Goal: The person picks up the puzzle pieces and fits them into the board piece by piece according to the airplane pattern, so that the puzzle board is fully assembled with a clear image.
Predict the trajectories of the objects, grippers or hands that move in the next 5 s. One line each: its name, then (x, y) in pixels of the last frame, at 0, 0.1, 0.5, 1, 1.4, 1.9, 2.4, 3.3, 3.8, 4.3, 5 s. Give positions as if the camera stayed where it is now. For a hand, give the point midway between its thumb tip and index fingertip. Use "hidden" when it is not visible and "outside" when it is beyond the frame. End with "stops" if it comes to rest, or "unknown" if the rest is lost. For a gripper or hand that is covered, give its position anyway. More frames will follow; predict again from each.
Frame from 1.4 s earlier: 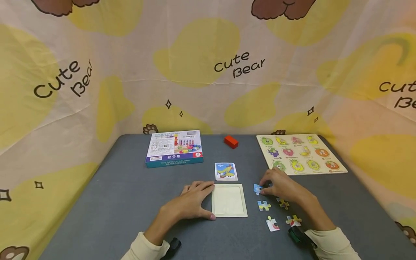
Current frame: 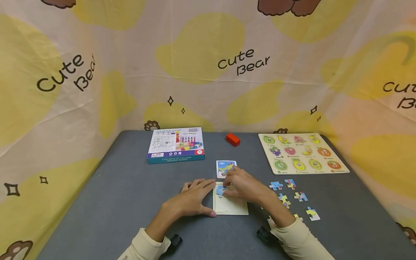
blue sky edge jigsaw piece: (276, 186) (276, 186) (276, 186) (276, 186) (276, 186) (276, 186) (276, 186) (275, 185) (275, 186) (269, 183) (245, 185)
right hand: (222, 192) (221, 192) (220, 189) (220, 188) (222, 187) (244, 184) (268, 185) (276, 187) (274, 189) (269, 187) (245, 187)

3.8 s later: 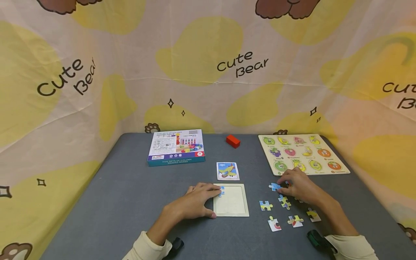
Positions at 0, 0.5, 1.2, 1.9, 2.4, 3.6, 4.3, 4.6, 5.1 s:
blue sky edge jigsaw piece: (275, 187) (269, 185) (245, 186) (228, 190) stops
right hand: (274, 190) (269, 189) (245, 189) (229, 192) (228, 192) (227, 192) (242, 188) (258, 187) (278, 185)

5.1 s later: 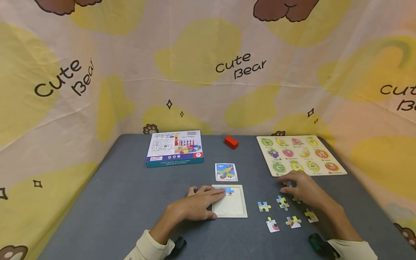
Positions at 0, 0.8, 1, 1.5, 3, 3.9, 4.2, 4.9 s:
blue and red corner jigsaw piece: (288, 184) (288, 185) (288, 185) (288, 185) (246, 189) (238, 191) stops
right hand: (276, 186) (288, 186) (288, 186) (287, 189) (247, 191) (236, 192) stops

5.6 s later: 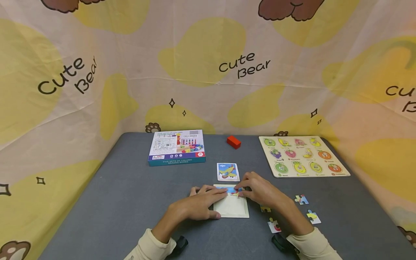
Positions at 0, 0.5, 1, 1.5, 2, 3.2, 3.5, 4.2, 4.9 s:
blue and yellow edge jigsaw piece: (265, 209) (265, 209) (265, 209) (265, 209) (266, 207) (259, 202) (248, 201) (226, 201) (221, 200)
left hand: (223, 205) (230, 205) (232, 205) (231, 205) (230, 205) (217, 203) stops
right hand: (235, 193) (235, 192) (242, 194) (261, 205) (263, 208) (259, 206) (248, 203) (226, 201) (222, 202)

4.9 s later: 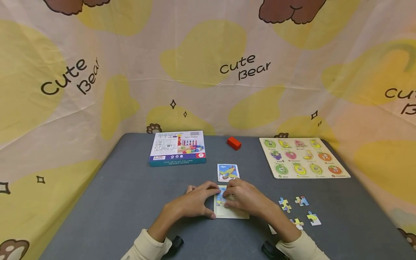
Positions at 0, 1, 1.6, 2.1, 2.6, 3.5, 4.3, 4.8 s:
right hand: (222, 203) (221, 204) (222, 201) (221, 201) (222, 200) (263, 201) (284, 208) (285, 209)

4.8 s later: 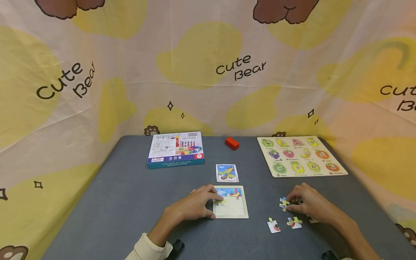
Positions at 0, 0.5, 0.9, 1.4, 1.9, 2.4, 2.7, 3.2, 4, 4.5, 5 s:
yellow and blue four-tab jigsaw piece: (285, 204) (282, 202) (271, 199) (249, 200) (236, 201) (229, 201) stops
right hand: (284, 207) (281, 207) (270, 204) (249, 203) (236, 203) (230, 202) (229, 202) (227, 203) (228, 200) (241, 196) (270, 194)

